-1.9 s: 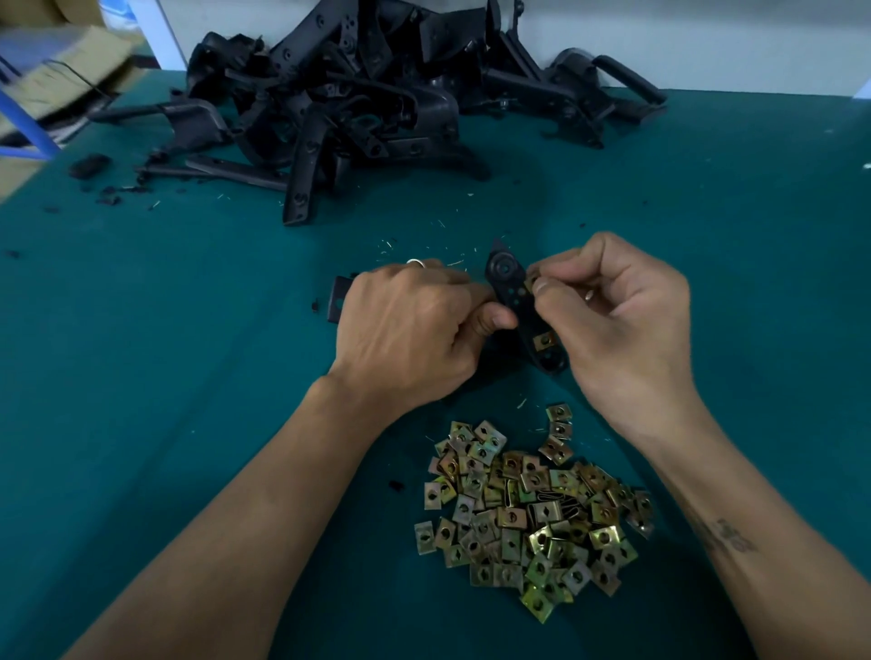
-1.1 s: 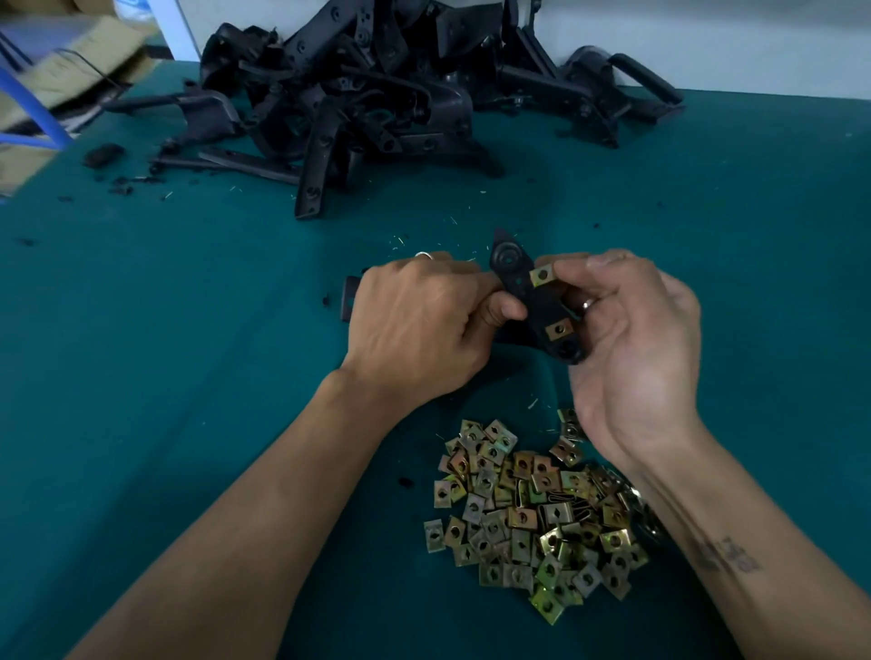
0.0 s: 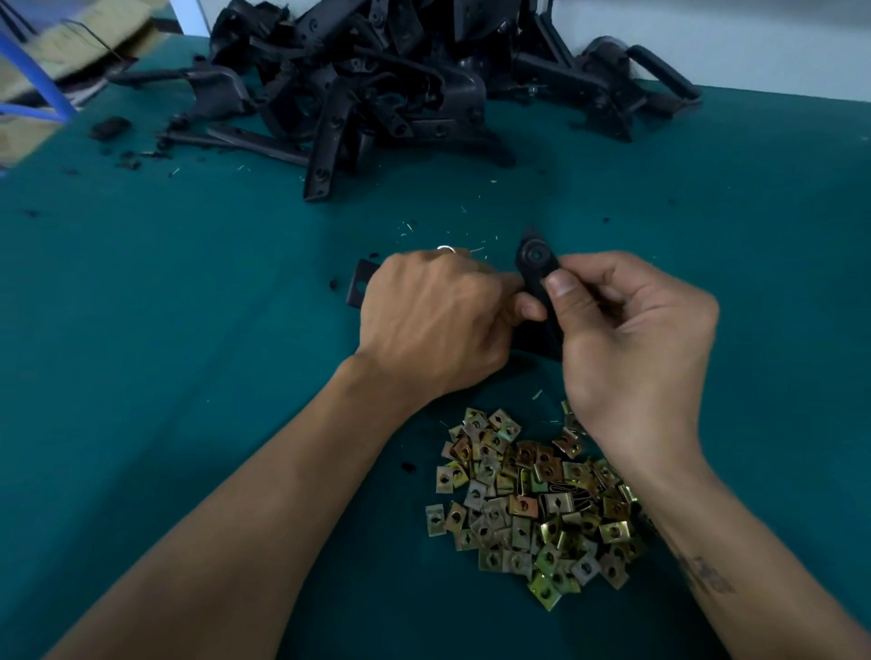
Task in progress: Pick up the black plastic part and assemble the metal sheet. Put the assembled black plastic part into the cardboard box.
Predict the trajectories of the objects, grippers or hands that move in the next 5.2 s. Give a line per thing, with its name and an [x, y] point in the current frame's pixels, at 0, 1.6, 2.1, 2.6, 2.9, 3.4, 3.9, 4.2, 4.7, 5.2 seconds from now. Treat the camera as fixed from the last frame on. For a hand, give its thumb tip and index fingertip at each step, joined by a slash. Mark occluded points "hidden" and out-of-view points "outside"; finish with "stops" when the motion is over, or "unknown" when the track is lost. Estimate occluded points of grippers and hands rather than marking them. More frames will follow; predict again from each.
black plastic bracket: [533, 324] outside outside hidden hidden hidden hidden hidden hidden hidden
black plastic bracket: [452, 132] [452, 132] [452, 132] [452, 132] [452, 132] [491, 30] [524, 194] [407, 245] [422, 164] [476, 276]
right hand: [551, 270]/[545, 263] outside unknown

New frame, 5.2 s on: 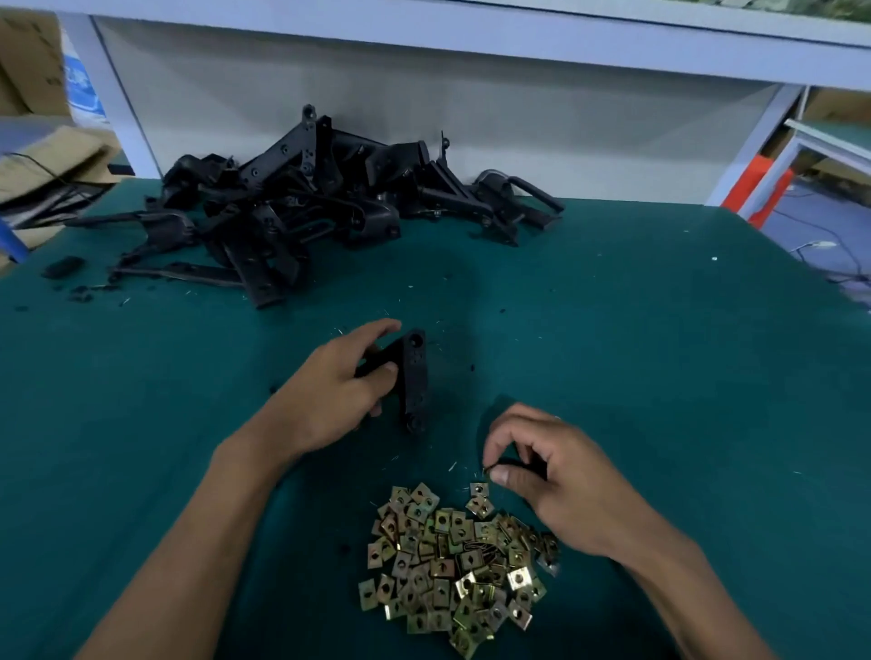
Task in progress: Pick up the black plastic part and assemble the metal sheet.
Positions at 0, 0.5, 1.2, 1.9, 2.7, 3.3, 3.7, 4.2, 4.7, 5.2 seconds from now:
black plastic bracket: [395, 370] [353, 391] [365, 383] stops
brass metal clip: [489, 472] [433, 368] [434, 381] [439, 380] [486, 359] [450, 358] [456, 358] [471, 346] [467, 352] [438, 372]
left hand: [390, 358]/[404, 325] [400, 365]/[393, 356] [412, 372]/[401, 363] [414, 375]/[405, 370] [411, 369]/[405, 368] [410, 371]/[409, 365] [412, 372]/[406, 367] stops
right hand: [488, 474]/[488, 472] [440, 382]/[437, 355] [432, 386]/[441, 379] [452, 371]/[442, 378] [482, 371]/[456, 330] [455, 367]/[437, 351] [463, 361]/[455, 352] [468, 359]/[465, 345] [476, 352]/[464, 346] [447, 372]/[440, 359]

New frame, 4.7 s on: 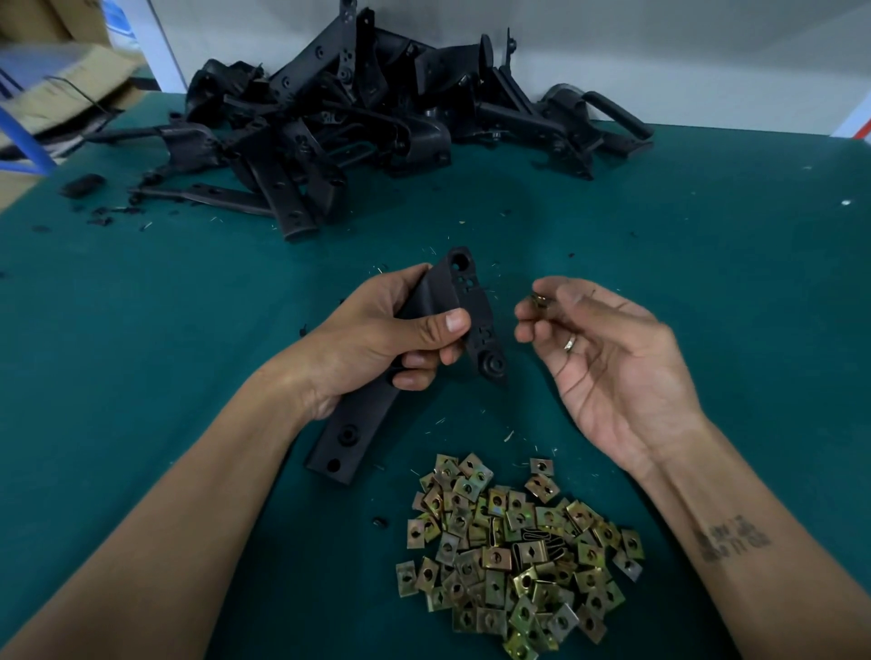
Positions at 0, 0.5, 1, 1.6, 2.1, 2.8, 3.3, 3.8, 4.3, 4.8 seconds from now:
black plastic bracket: [412, 329] [414, 330] [415, 334] [428, 360] [426, 362] [423, 362] [433, 361] [439, 363] [447, 373] [443, 385]
brass metal clip: [540, 301] [500, 323] [501, 334] [495, 375] [491, 381] [496, 380] [502, 384] [507, 388] [512, 408] [503, 428]
silvery metal clip: hidden hidden hidden hidden hidden [547, 409] [522, 326] [522, 329] [521, 343] [509, 362]
left hand: [471, 323]/[462, 313] [471, 328]/[461, 318] [473, 332]/[459, 322] [474, 366]/[485, 360] [478, 374]/[476, 367] [477, 351]/[474, 357] [485, 346]/[493, 357] [487, 347]/[493, 359] [492, 365]/[503, 383] [482, 383]/[496, 406]
right hand: [552, 301]/[536, 292] [513, 324]/[502, 308] [506, 344]/[491, 347] [516, 395]/[512, 398] [560, 413]/[543, 386] [556, 423]/[548, 408] [529, 338]/[521, 331] [525, 335]/[519, 342] [526, 357]/[504, 357] [523, 381]/[474, 373]

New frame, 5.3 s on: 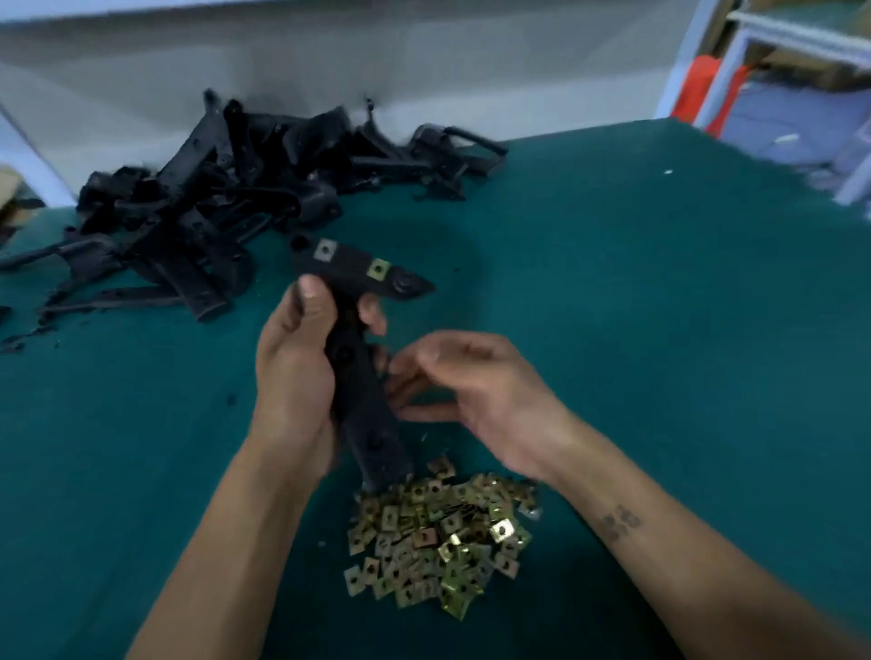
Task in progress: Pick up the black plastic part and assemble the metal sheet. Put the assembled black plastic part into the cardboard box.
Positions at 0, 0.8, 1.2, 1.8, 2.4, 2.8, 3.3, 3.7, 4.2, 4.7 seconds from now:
black plastic bracket: [348, 340] outside outside hidden hidden hidden hidden hidden hidden hidden
black plastic bracket: [415, 169] [415, 169] [415, 169] [415, 169] [406, 171] [454, 144] [362, 266] [306, 314] [338, 358] [333, 371]
brass metal clip: [378, 269] outside outside hidden hidden hidden hidden hidden hidden hidden
silvery metal clip: [325, 250] [786, 652] outside hidden hidden hidden hidden hidden hidden hidden
left hand: [319, 276]/[367, 298] outside outside [641, 408]/[703, 408] [311, 335]/[329, 335] [318, 336]/[333, 334] [304, 315]/[317, 288] [344, 320]/[129, 293] [365, 345]/[346, 347] [356, 347]/[330, 388]
right hand: [415, 356]/[399, 370] outside outside [804, 447]/[764, 414] [444, 177]/[426, 194] [466, 152]/[456, 163] [437, 294]/[378, 268] [410, 303]/[374, 337] [391, 321]/[370, 340] [435, 467]/[420, 453]

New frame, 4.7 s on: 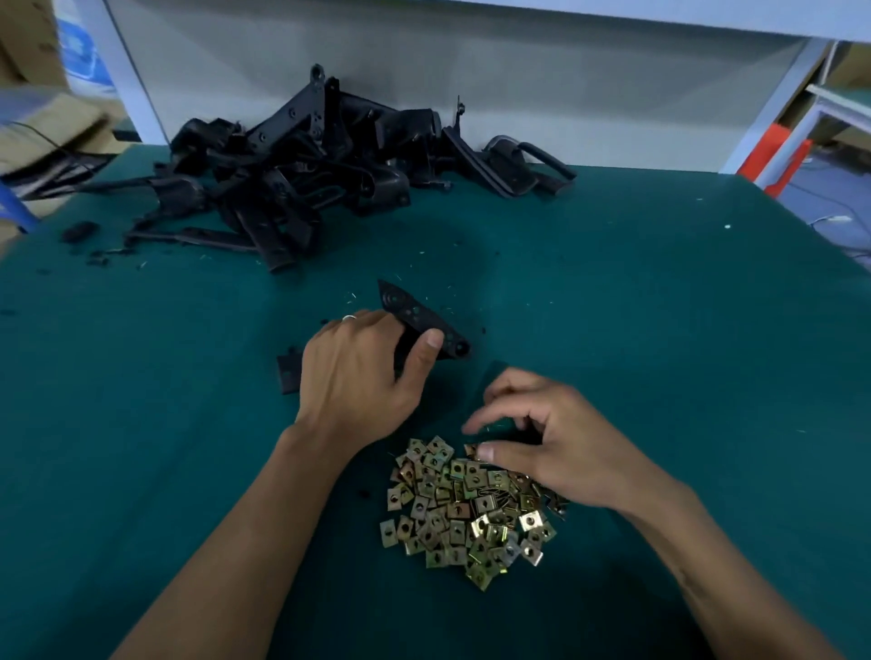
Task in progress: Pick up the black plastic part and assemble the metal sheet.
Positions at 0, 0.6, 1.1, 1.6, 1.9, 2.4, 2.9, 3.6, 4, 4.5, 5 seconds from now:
black plastic bracket: [401, 340] [408, 340] [412, 337] [413, 327] [418, 326] [428, 322] [427, 328] [425, 327] [425, 330] [426, 330] [418, 324]
brass metal clip: [472, 450] [510, 391] [532, 344] [506, 315] [485, 322] [477, 315] [477, 317] [469, 321] [467, 325] [462, 331] [457, 324]
left hand: [429, 323]/[393, 356] [437, 322]/[397, 358] [441, 323]/[399, 360] [439, 321]/[411, 342] [443, 317]/[414, 329] [452, 321]/[425, 318] [454, 321]/[432, 320] [450, 320]/[422, 327] [431, 322]/[417, 328] [427, 323]/[420, 327] [442, 318]/[412, 330]
right hand: [477, 450]/[466, 434] [509, 394]/[486, 372] [531, 352]/[520, 341] [508, 320]/[501, 303] [491, 322]/[486, 307] [487, 320]/[488, 307] [485, 317]/[490, 310] [471, 321]/[479, 318] [468, 326]/[479, 326] [477, 326]/[485, 342] [500, 384]/[487, 362]

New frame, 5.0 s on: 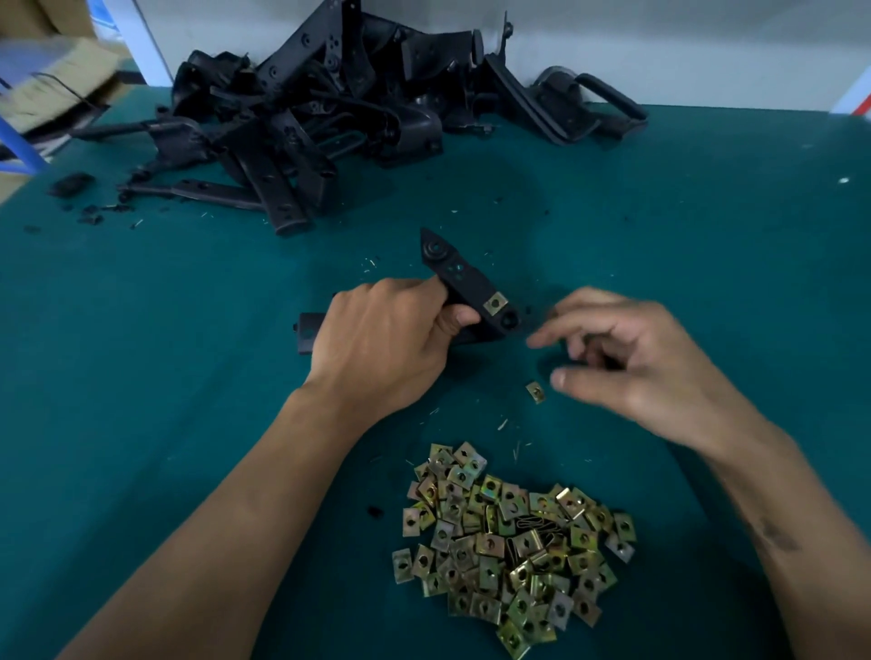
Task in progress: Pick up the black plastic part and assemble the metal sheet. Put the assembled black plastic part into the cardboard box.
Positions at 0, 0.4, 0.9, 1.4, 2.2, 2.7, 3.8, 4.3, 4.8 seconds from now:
black plastic bracket: [446, 305] [451, 305] [475, 338] [484, 343] [476, 349] [468, 349] outside outside hidden
brass metal clip: [495, 303] [500, 306] [520, 342] [527, 347] [521, 351] [513, 348] outside outside hidden
brass metal clip: [535, 392] [535, 391] [523, 300] [510, 294] [495, 305] [487, 300] outside outside hidden
left hand: [477, 296]/[439, 308] [475, 290]/[430, 323] [493, 310]/[451, 337] [503, 315]/[453, 339] [494, 317]/[453, 336] [487, 318]/[447, 340] outside outside unknown
right hand: [547, 380]/[532, 352] [525, 405]/[536, 392] [529, 299]/[531, 285] [520, 294]/[528, 295] [524, 295]/[517, 320] [504, 315]/[499, 308] outside outside outside

